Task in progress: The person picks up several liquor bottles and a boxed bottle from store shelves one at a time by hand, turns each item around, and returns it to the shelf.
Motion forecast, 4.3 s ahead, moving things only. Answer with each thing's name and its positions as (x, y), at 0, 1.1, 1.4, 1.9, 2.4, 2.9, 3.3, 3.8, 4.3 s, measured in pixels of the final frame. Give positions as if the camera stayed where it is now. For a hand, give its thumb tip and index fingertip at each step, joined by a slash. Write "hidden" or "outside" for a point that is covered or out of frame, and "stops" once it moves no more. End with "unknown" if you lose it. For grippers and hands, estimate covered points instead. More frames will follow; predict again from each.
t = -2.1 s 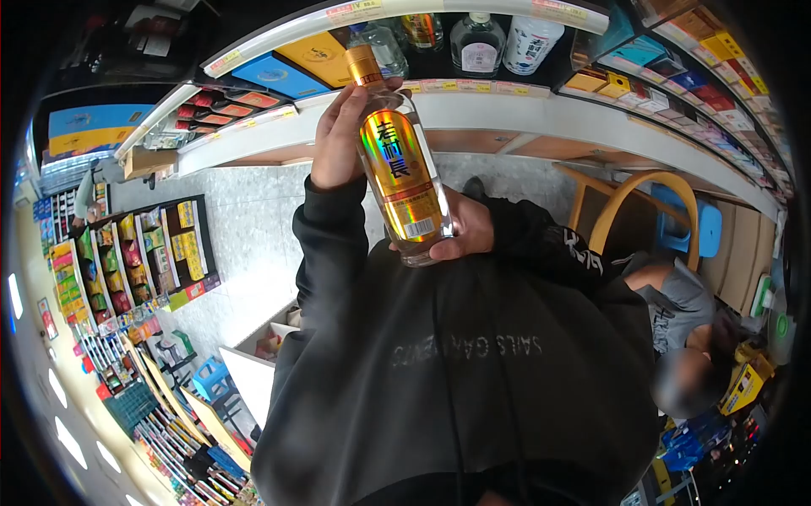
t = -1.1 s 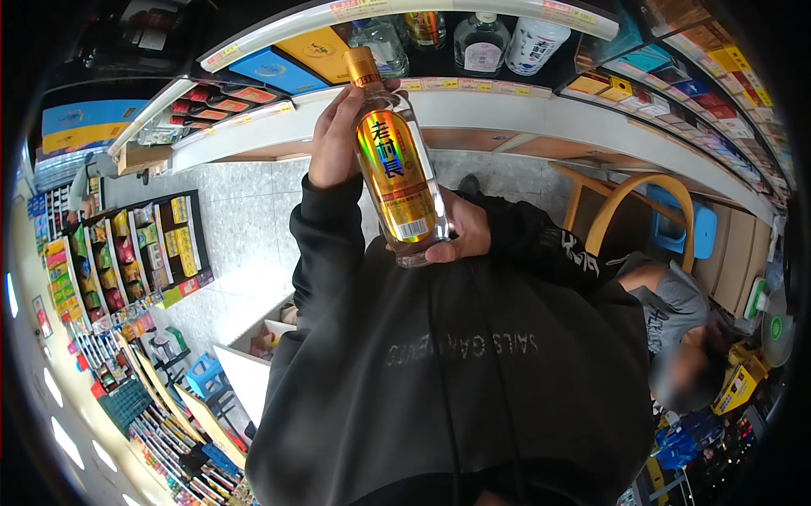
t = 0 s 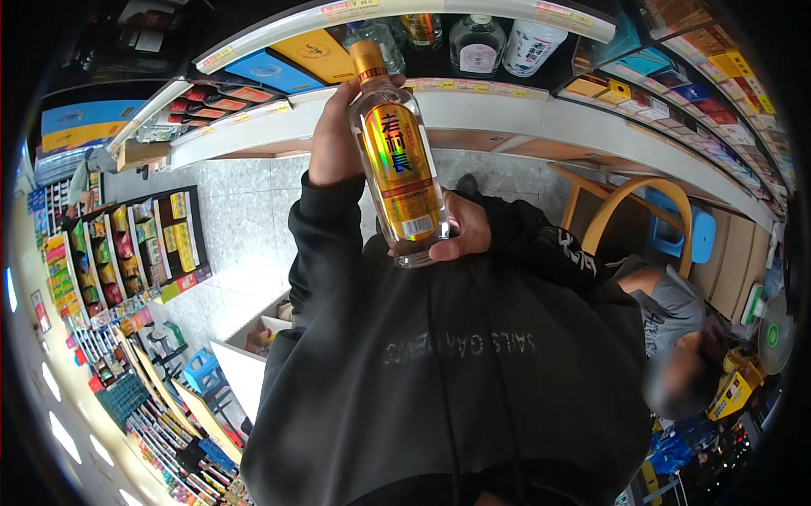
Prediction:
clear liquor bottle with gold label and gold cap: (398, 162) (398, 166) (408, 152) (420, 159) (432, 155) (428, 138) (361, 158) stops
left hand: (348, 82)/(397, 76) (357, 88)/(414, 84) (361, 88)/(395, 90) (350, 90)/(399, 80) (370, 103)/(393, 82) (413, 115)/(405, 76) (294, 129)/(352, 63) (287, 118)/(353, 53) (291, 120)/(357, 51)
right hand: (433, 257)/(391, 207) (431, 262)/(388, 207) (421, 230)/(405, 168) (456, 214)/(398, 190) (489, 209)/(403, 193) (453, 206)/(415, 164) (418, 247)/(406, 164) (421, 284)/(368, 240) (418, 282)/(371, 237)

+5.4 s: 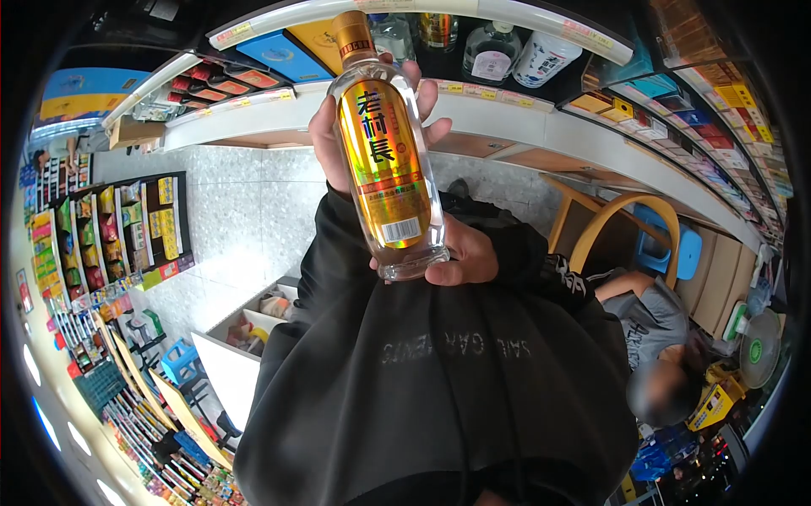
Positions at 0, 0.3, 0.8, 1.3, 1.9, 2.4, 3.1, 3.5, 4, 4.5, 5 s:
clear liquor bottle with gold label and gold cap: (384, 157) (385, 154) (386, 153) (377, 158) (405, 125) (419, 65) (419, 54) (428, 53) (437, 49) stops
left hand: (312, 101)/(382, 54) (312, 99)/(383, 57) (316, 96)/(383, 57) (322, 123)/(365, 74) (429, 146)/(414, 116) (453, 92)/(447, 67) (441, 39)/(422, 2) (422, 53)/(411, 14) outside unknown
right hand: (429, 277)/(380, 228) (429, 274)/(380, 231) (430, 268)/(376, 229) (422, 249)/(378, 215) (414, 121)/(435, 86) (419, 71)/(442, 47) (422, 69)/(443, 40) (418, 100)/(436, 73) (445, 186)/(445, 174) (467, 189)/(470, 172) (494, 175)/(497, 146)

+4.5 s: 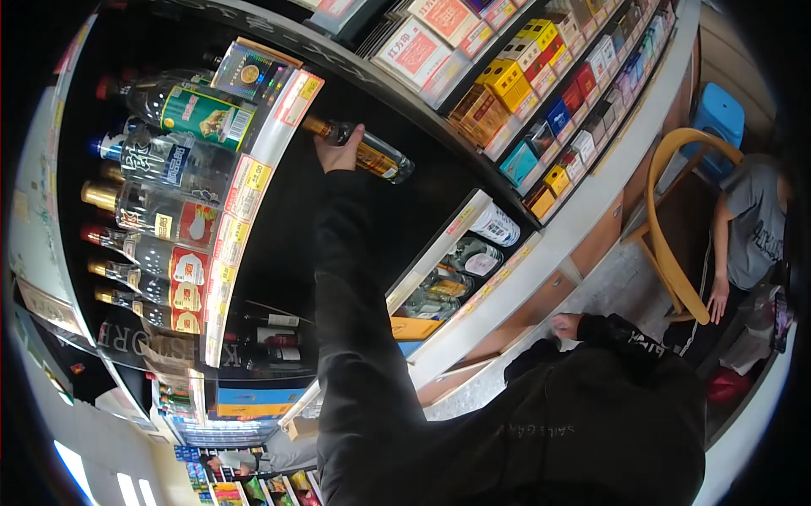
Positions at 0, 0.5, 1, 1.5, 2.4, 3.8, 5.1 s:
clear liquor bottle with gold label and gold cap: (366, 152) (379, 206) (399, 379) (418, 336) (388, 331) (409, 350) (460, 313)
left hand: (360, 126)/(327, 121) (398, 201)/(359, 200) (410, 392)/(343, 363) (338, 300)/(360, 280) (328, 310)/(342, 273) (364, 368)/(360, 314) (446, 323)/(425, 316)
right hand: (553, 334)/(549, 321) (531, 324)/(516, 307) (455, 383)/(398, 344) (446, 336)/(402, 369) (437, 385)/(410, 363) (456, 402)/(431, 361) (476, 320)/(484, 292)

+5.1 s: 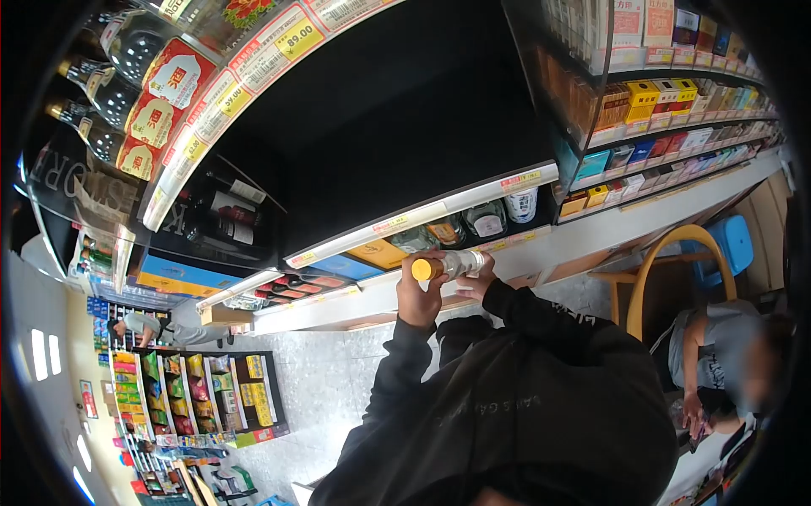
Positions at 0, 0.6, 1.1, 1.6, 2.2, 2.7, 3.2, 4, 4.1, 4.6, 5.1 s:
clear liquor bottle with gold label and gold cap: (450, 266) (433, 245) (431, 238) (437, 235) (443, 231) stops
clear liquor bottle with green label and red cap: hidden hidden outside outside outside outside outside outside hidden hidden (494, 345)
left hand: (446, 274)/(431, 257) (431, 252)/(418, 234) (439, 249)/(424, 228) (435, 227)/(423, 216) (436, 261)/(418, 245) (467, 367)/(468, 360) (433, 404)/(433, 402) (426, 422)/(427, 417) (426, 420)/(427, 415) (396, 413)/(394, 406) (410, 444)/(407, 397)
right hand: (457, 278)/(473, 254) (463, 252)/(452, 254) (463, 239)/(456, 241) (459, 237)/(453, 238) (461, 279)/(450, 276) (446, 329)/(442, 329) (486, 292)/(463, 258) unknown

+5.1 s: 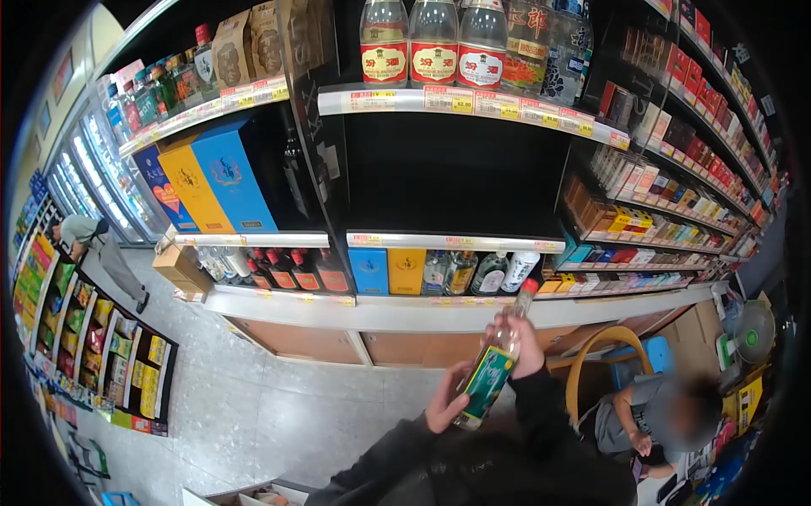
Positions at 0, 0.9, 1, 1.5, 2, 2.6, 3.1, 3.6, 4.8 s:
clear liquor bottle with green label and red cap: (494, 361) (475, 372) (472, 373) (459, 388) (441, 383) (419, 364) (472, 316) (533, 210) (541, 162)
left hand: (473, 402)/(467, 363) (461, 399)/(465, 381) (462, 403)/(461, 383) (429, 393)/(485, 399) (459, 414)/(442, 387) (455, 393)/(441, 365) (526, 331)/(508, 283) (563, 223)/(555, 190) (546, 178)/(538, 155)
right hand: (511, 319)/(508, 312) (487, 322)/(483, 329) (482, 323)/(477, 329) (496, 326)/(475, 323) (437, 351)/(434, 343) (465, 405)/(454, 377) (530, 330)/(517, 302) (553, 301)/(548, 291) (560, 305)/(555, 300)

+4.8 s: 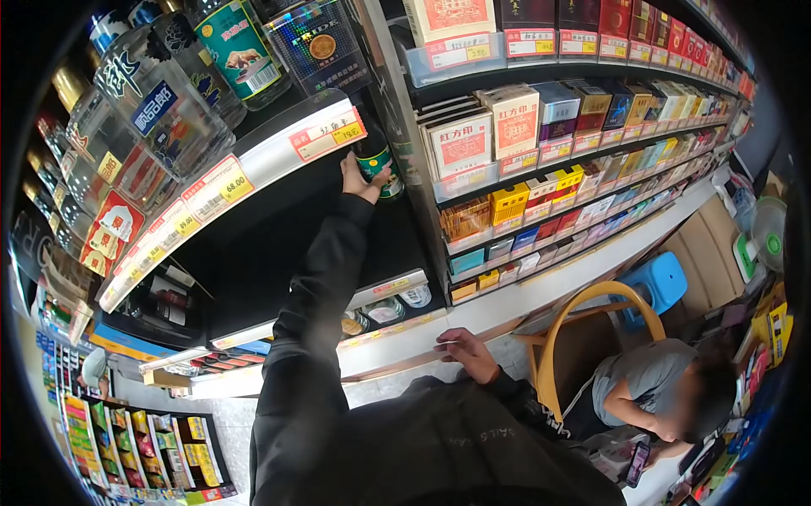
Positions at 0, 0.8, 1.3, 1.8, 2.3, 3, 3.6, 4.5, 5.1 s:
clear liquor bottle with green label and red cap: (373, 152) (370, 170) stops
clear liquor bottle with green label and red cap: (236, 40) (236, 40) (236, 40) outside (243, 5) hidden (354, 438) (343, 465) (364, 459)
left hand: (385, 172)/(361, 147) (369, 202)/(350, 177) (400, 411)/(406, 403) (379, 445)/(377, 434) (375, 458)/(373, 448) (320, 455)/(272, 424) (366, 503)/(348, 467) unknown
right hand: (449, 347)/(443, 339) (441, 370)/(437, 366) (349, 321)/(307, 272) outside outside unknown

